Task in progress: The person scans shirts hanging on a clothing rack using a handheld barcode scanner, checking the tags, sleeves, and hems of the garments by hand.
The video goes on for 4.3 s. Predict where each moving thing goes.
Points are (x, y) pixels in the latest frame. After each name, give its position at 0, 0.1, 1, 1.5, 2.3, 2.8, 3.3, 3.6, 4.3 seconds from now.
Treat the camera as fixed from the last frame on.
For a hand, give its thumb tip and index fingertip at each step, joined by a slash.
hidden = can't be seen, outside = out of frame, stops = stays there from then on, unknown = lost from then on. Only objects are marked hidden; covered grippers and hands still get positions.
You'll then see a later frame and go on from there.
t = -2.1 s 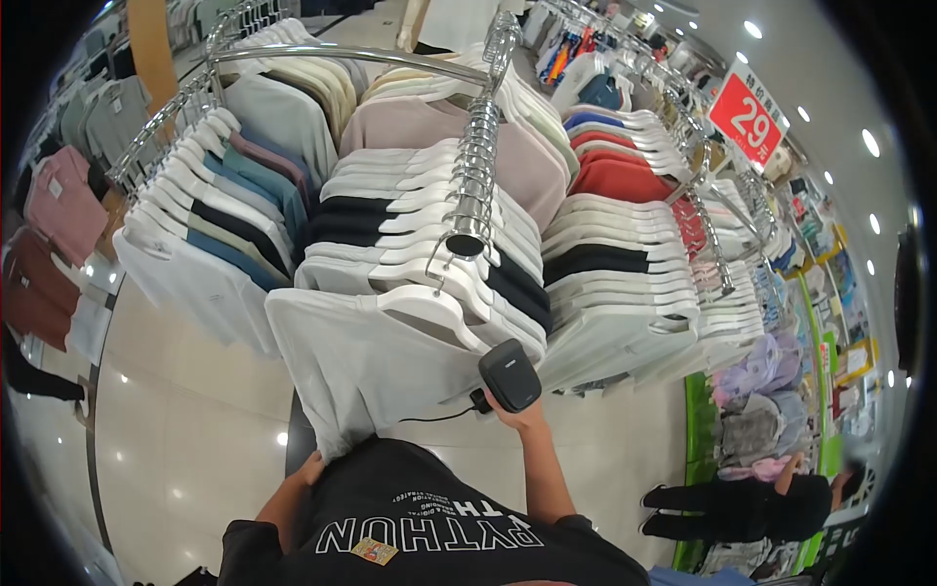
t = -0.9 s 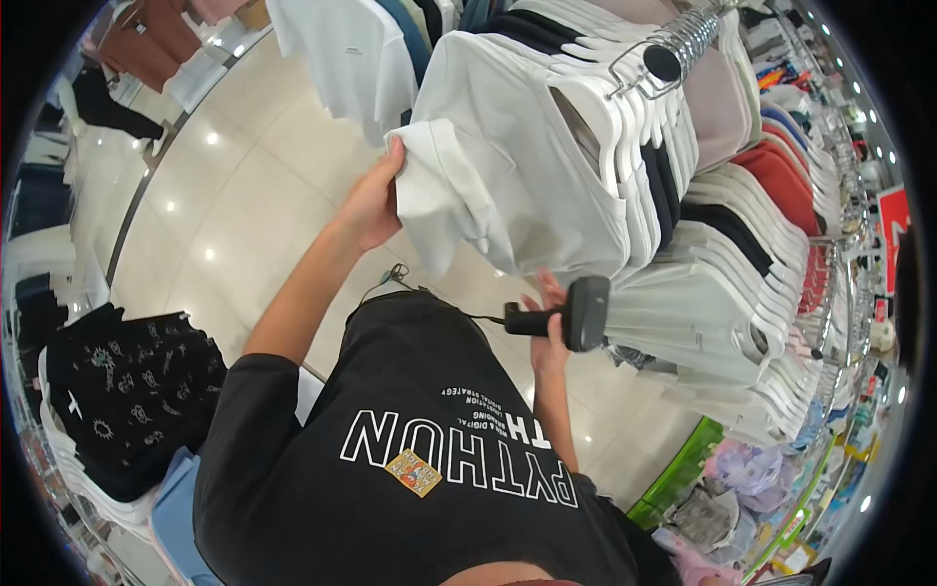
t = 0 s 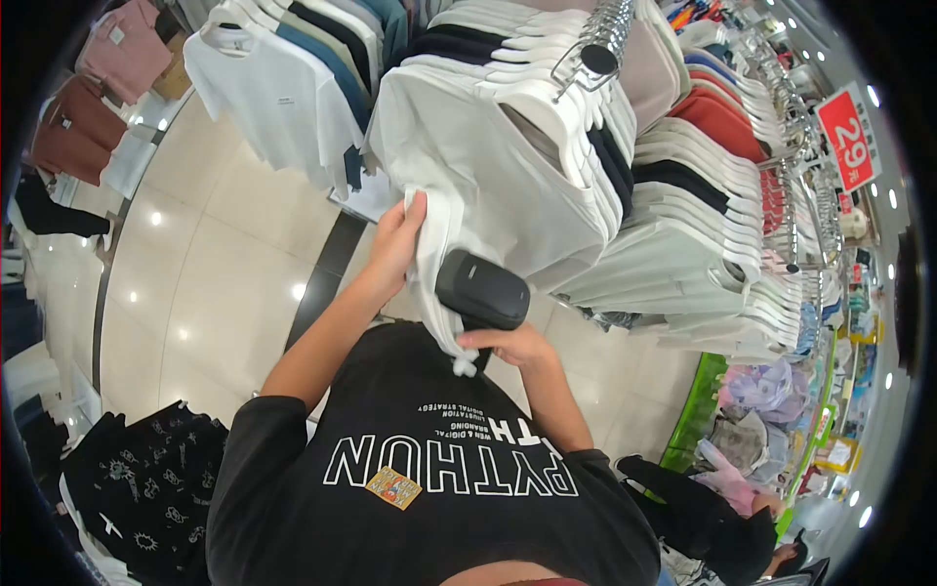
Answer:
black handheld barcode scanner: (482, 292) (484, 295) (505, 281) (459, 275) (438, 239) (541, 294) (566, 325) (553, 322) (581, 207)
off-white shirt on a white hanger: (483, 190) (471, 191) (453, 186) (446, 176) (449, 168) (447, 192) (452, 204) (454, 201) (452, 151)
left hand: (419, 194)/(442, 202) (424, 210)/(434, 219) (415, 291)/(418, 277) (422, 206)/(424, 240) (319, 189)/(351, 211) (198, 105)/(208, 108) (212, 73)/(222, 56) (234, 62)/(232, 53) (253, 42)/(260, 42)
right hand: (461, 342)/(454, 303) (469, 343)/(459, 309) (471, 288)/(472, 267) (404, 280)/(424, 263) (391, 253)/(416, 229) (511, 299)/(532, 292) (523, 348)/(535, 318) (507, 324)/(521, 313) (559, 248)/(533, 213)

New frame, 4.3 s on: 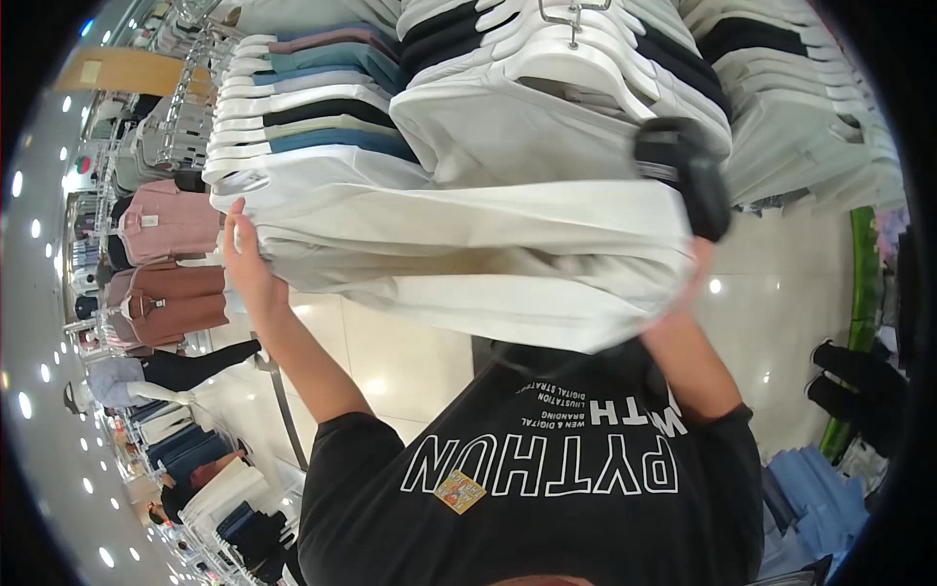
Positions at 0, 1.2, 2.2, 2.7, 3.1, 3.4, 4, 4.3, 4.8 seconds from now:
black handheld barcode scanner: (685, 173) (806, 294) (828, 292) (840, 306) (816, 282) (791, 305) (791, 311) (796, 319) (775, 302)
off-white shirt on a white hanger: (505, 190) (466, 206) (604, 202) (613, 208) (619, 222) (612, 230) (609, 237) (609, 228) (578, 214)
left hand: (242, 212)/(251, 201) (264, 242)/(252, 187) (298, 195)/(290, 148) (245, 214)/(257, 178) (217, 240)/(218, 194) (235, 221)/(223, 193) (242, 275)/(235, 255) (209, 242)/(214, 223) (222, 218)/(238, 203)
right hand: (684, 240)/(635, 210) (786, 329)/(797, 298) (803, 322)/(811, 278) (811, 327)/(812, 290) (795, 294)/(788, 278) (733, 352)/(757, 298) (760, 356)/(759, 317) (753, 357)/(763, 314) (728, 343)/(736, 291)

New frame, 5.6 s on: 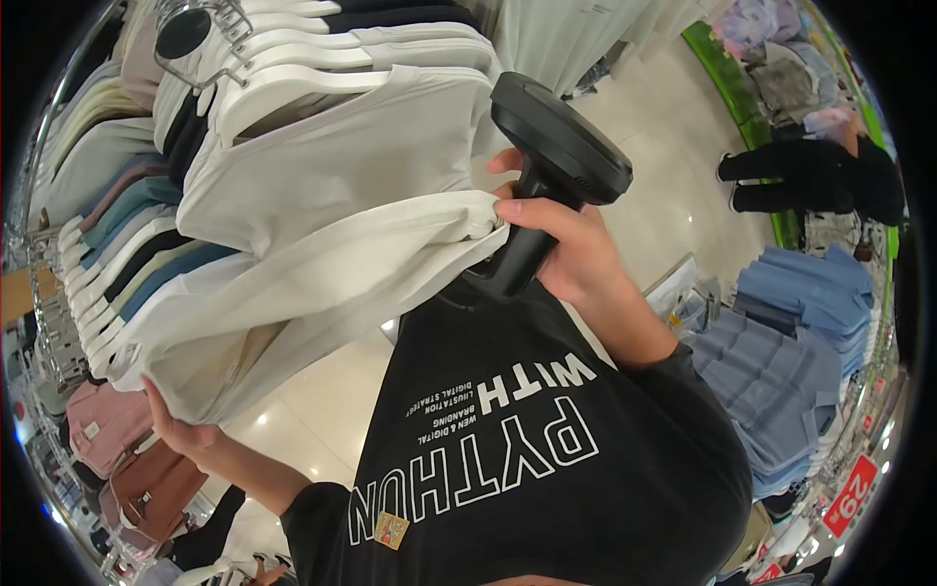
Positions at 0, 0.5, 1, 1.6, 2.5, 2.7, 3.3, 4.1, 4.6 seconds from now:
black handheld barcode scanner: (556, 149) (579, 122) (625, 136) (644, 126) (644, 124) (606, 125) (525, 166) (522, 86) (575, 82)
off-white shirt on a white hanger: (334, 205) (312, 204) (264, 257) (237, 285) (233, 266) (256, 261) (341, 194) (320, 152) (314, 153)
left hand: (147, 387)/(156, 354) (141, 380)/(133, 350) (135, 406)/(120, 347) (131, 470)/(114, 374) (133, 482)/(112, 377) (156, 468)/(136, 356) (325, 340)/(300, 301) (240, 158)/(207, 151) (228, 178)/(209, 173)
right hand: (511, 206)/(505, 155) (552, 158)/(531, 133) (643, 152)/(630, 122) (655, 152)/(636, 116) (648, 139)/(620, 107) (602, 147)/(560, 121) (496, 216)/(497, 196) (475, 112)/(473, 76) (534, 90)/(533, 66)

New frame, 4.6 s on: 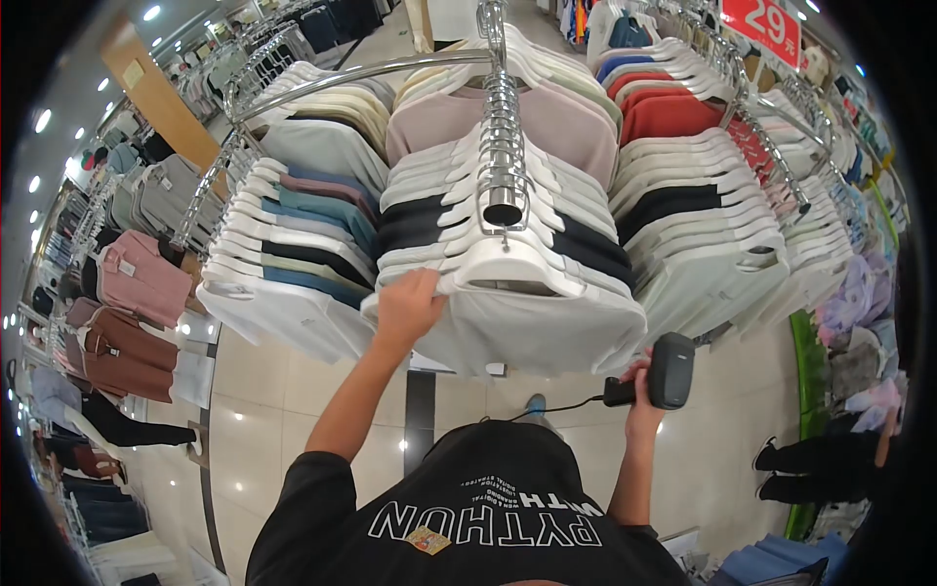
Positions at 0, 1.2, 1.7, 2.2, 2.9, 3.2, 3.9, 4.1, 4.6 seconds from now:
black handheld barcode scanner: (666, 372) (549, 443) (616, 418) (630, 373) (661, 371) (674, 408) (663, 404) (656, 395) (637, 369)
off-white shirt on a white hanger: (501, 327) (338, 467) (393, 401) (457, 375) (486, 420) (491, 458) (489, 438) (488, 436) (468, 368)
left hand: (440, 293)/(434, 282) (496, 342)/(494, 331) (444, 433)/(446, 426) (427, 464)/(429, 443) unknown
right hand: (640, 368)/(648, 350) (533, 470)/(513, 444) (578, 447)/(563, 421) (600, 396)/(591, 376) (628, 396)/(623, 355) (628, 430)/(633, 380) (622, 420)/(615, 389) (614, 417)/(612, 382) (615, 390)/(611, 364)

